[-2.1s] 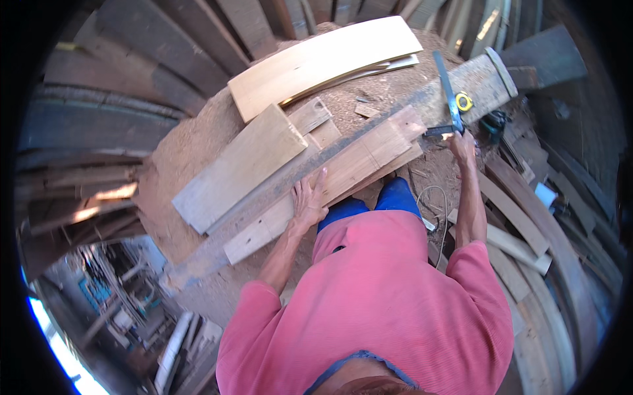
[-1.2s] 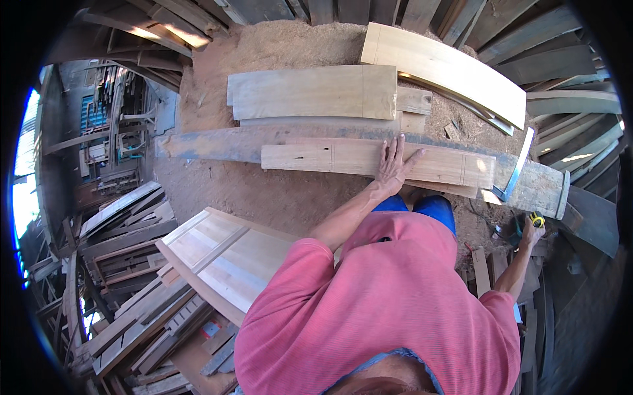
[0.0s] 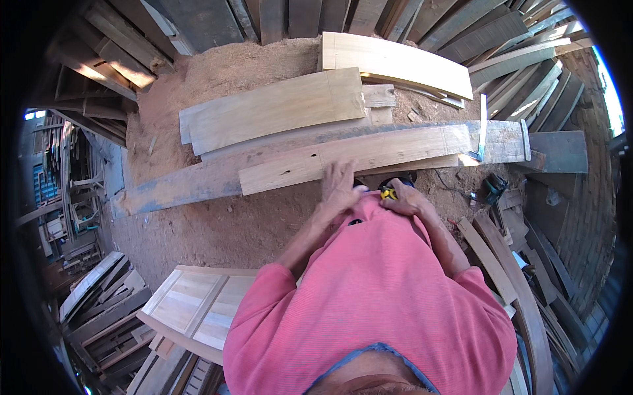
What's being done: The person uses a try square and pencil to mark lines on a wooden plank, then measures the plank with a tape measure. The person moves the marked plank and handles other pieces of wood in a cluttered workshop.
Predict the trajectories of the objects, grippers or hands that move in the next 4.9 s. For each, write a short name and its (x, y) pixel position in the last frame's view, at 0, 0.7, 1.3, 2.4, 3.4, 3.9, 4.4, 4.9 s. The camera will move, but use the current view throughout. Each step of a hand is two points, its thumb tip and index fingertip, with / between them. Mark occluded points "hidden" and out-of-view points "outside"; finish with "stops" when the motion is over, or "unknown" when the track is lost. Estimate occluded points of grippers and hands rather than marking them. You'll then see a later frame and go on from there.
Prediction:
yellow and black tape measure: (389, 194) (408, 200) (405, 196) (407, 195) (406, 193) (406, 179) (406, 180) (404, 164)
pale plank with dark knots: (356, 155) (358, 146) (344, 155) (350, 161) (351, 163) (351, 166) (355, 171) (353, 159)
left hand: (363, 189)/(353, 159) (314, 170)/(325, 137) (322, 177)/(326, 146) (310, 187)/(303, 158) (309, 187)/(303, 163) (310, 188)/(307, 158) (313, 189)/(314, 173) (312, 177)/(311, 156)
right hand: (380, 204)/(392, 186) (399, 207)/(411, 194) (398, 203)/(408, 192) (401, 204)/(411, 191) (399, 201)/(408, 188) (411, 168)/(404, 171) (415, 168)/(403, 168) (411, 154)/(402, 152)

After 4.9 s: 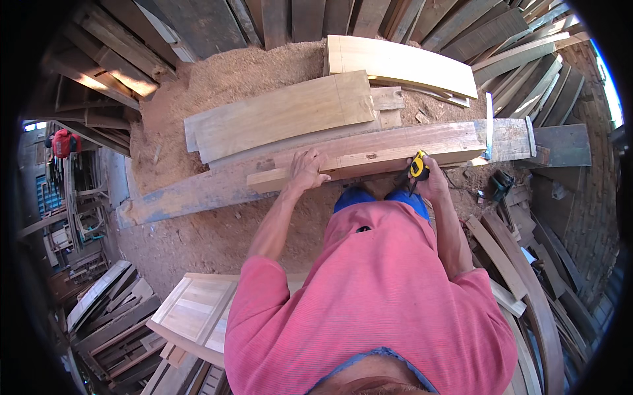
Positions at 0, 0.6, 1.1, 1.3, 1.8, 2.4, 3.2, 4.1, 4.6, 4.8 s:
yellow and black tape measure: (418, 167) (426, 155) (378, 194) (373, 192) (441, 158) (436, 153) (434, 152) (439, 151) (479, 150) (474, 152)
pencil: hidden hidden hidden hidden (474, 168) (469, 162) (468, 162) (471, 164) (507, 168) (502, 166)
left hand: (327, 180)/(326, 159) (334, 169)/(323, 143) (373, 195)/(372, 184) (370, 200)/(368, 191) (307, 166)/(303, 165) (315, 162)/(313, 159) (314, 162)/(311, 160) (309, 163)/(305, 162) (298, 169)/(294, 166) (295, 171)/(291, 167)
right hand: (425, 156)/(416, 155) (426, 146)/(421, 148) (373, 202)/(379, 189) (373, 200)/(378, 186) (437, 158)/(448, 153) (430, 154)/(440, 150) (428, 153)/(438, 149) (433, 152)/(443, 147) (471, 152)/(477, 147) (468, 155)/(475, 146)

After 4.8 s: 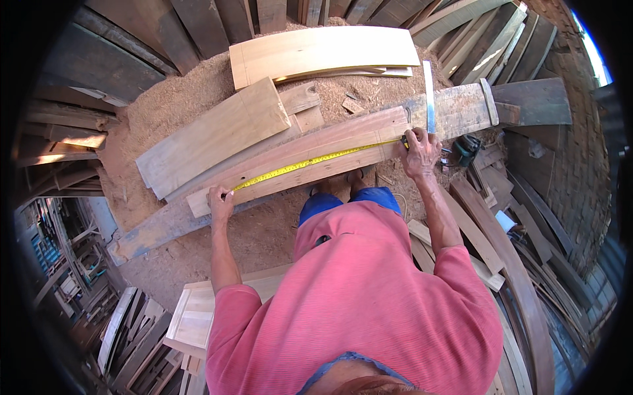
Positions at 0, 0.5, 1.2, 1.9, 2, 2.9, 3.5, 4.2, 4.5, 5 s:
yellow and black tape measure: (405, 141) (403, 142) (444, 127) (448, 121) stops
pale plank with dark knots: (302, 157) (302, 157) (302, 163) (282, 133) (271, 122) (271, 103) stops
reddish-brown plank: hidden hidden hidden (315, 147) (315, 147) (285, 132) (260, 67) stops
yellowish-tan plank: hidden hidden hidden (316, 158) (316, 158) (316, 158) (309, 159) (276, 95) (282, 92) (288, 92)
pencil: (445, 150) hidden hidden hidden hidden (380, 174) (370, 174) (377, 185) (381, 206) (377, 128)
left hand: (231, 193)/(227, 191) (243, 194)/(237, 191) (322, 181)/(331, 142) (297, 145)/(302, 99) (293, 133)/(296, 87) (284, 155)/(298, 117) (303, 189)/(312, 152) (250, 121)/(260, 88) (264, 110)/(263, 78) (371, 139)/(367, 112)
right hand: (400, 144)/(407, 133) (398, 145)/(405, 135) (445, 114)/(459, 122) (436, 139)/(444, 142) (422, 147)/(428, 151) (375, 171)/(378, 176) (364, 172)/(368, 177) (370, 188)/(374, 187) (375, 216)/(377, 209) (370, 140)/(375, 126)

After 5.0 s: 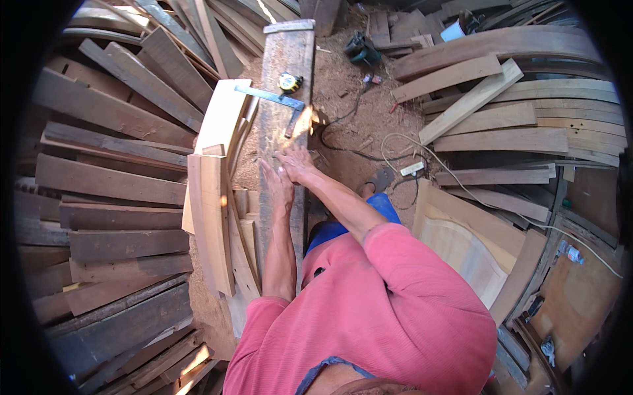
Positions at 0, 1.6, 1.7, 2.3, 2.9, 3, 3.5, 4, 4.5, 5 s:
panelled wooden door: (470, 252) (503, 285) (505, 284) (509, 295) (499, 311) (496, 311) (489, 312) (506, 262) stops
left hand: (282, 167)/(261, 160) (402, 89)/(399, 90) (407, 87)/(405, 88) (434, 153)/(428, 149) (445, 172)/(440, 168) (437, 171)/(431, 167) (448, 177)/(444, 173) (467, 175)/(464, 173) (528, 172)/(538, 166) (470, 170)/(475, 167)
right hand: (285, 166)/(277, 156) (530, 241)/(530, 245) (530, 239)/(530, 242) (534, 232)/(527, 233) (540, 225)/(531, 229) (539, 225)/(530, 228) (537, 225)/(529, 228) (537, 236)/(536, 234) (525, 250)/(525, 250) (528, 220)/(533, 219)

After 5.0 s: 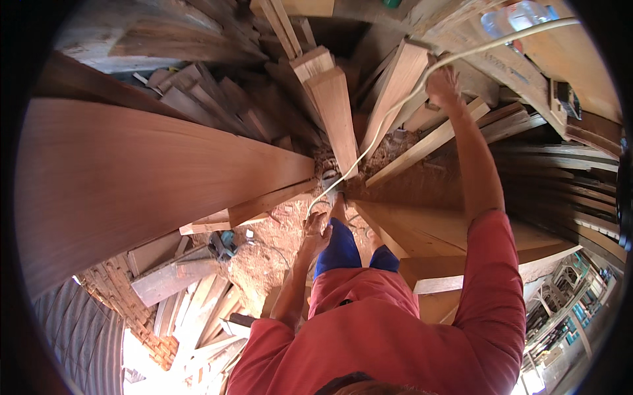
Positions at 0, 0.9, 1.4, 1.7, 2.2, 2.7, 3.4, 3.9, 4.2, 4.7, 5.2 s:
white electrical cable: (393, 111) (393, 111) (393, 111) (393, 111) (414, 111) (424, 115) (345, 108) (353, 133) (351, 148) (346, 160) (360, 183)
short pinkish timber piece: (395, 94) (409, 162) (405, 166) (412, 169) (401, 166) (403, 170) (429, 155) (413, 116) (405, 96) (403, 83) (393, 83)
left hand: (328, 225)/(325, 212) (384, 199)/(379, 167) (409, 182)/(409, 141) (407, 169)/(405, 119) (435, 107)/(432, 95) (466, 104)/(444, 60) (372, 108)/(370, 104) (352, 142)/(351, 136) (349, 152)/(347, 145) (343, 157)/(341, 148) (361, 178)/(359, 168)
right hand: (430, 79)/(430, 59) (435, 180)/(442, 152) (420, 183)/(417, 159) (421, 186)/(420, 161) (420, 184)/(420, 164) (418, 188)/(418, 169) (451, 172)/(448, 149) (435, 118)/(432, 96) (426, 83)/(431, 56) (414, 84)/(432, 71) (415, 55)/(424, 51)

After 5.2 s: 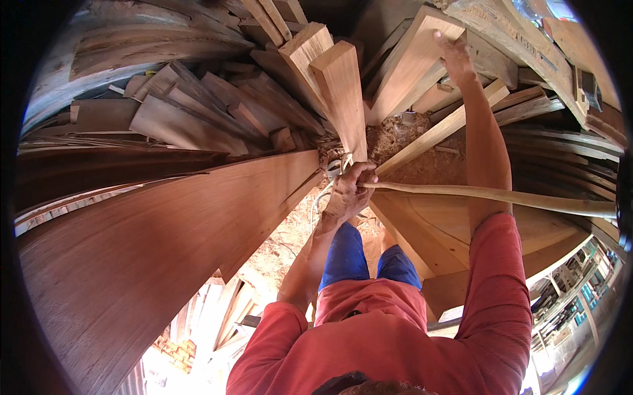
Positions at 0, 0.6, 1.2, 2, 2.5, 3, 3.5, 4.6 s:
white electrical cable: (374, 185) (387, 183) (380, 206) (387, 221) (372, 201) (378, 203) (381, 153) (407, 75)
short pinkish timber piece: (408, 64) (416, 63) (424, 63) stops
short thick timber piece: (344, 97) (344, 97) (352, 103) (430, 134) (458, 95) (456, 80) (448, 73) (462, 81)
left hand: (374, 179)/(372, 167) (378, 191)/(381, 178) (373, 203)/(374, 191) (371, 203)/(367, 183) (350, 191)/(347, 174) (355, 194)/(353, 175) (351, 155)/(348, 148) (418, 40)/(390, 23)
right hand: (432, 33)/(440, 28) (434, 35)/(442, 36) (323, 86)/(337, 36) (449, 142)/(444, 111) (486, 94)/(480, 73) (481, 63)/(470, 52) (472, 58)/(472, 50) (478, 74)/(471, 66)

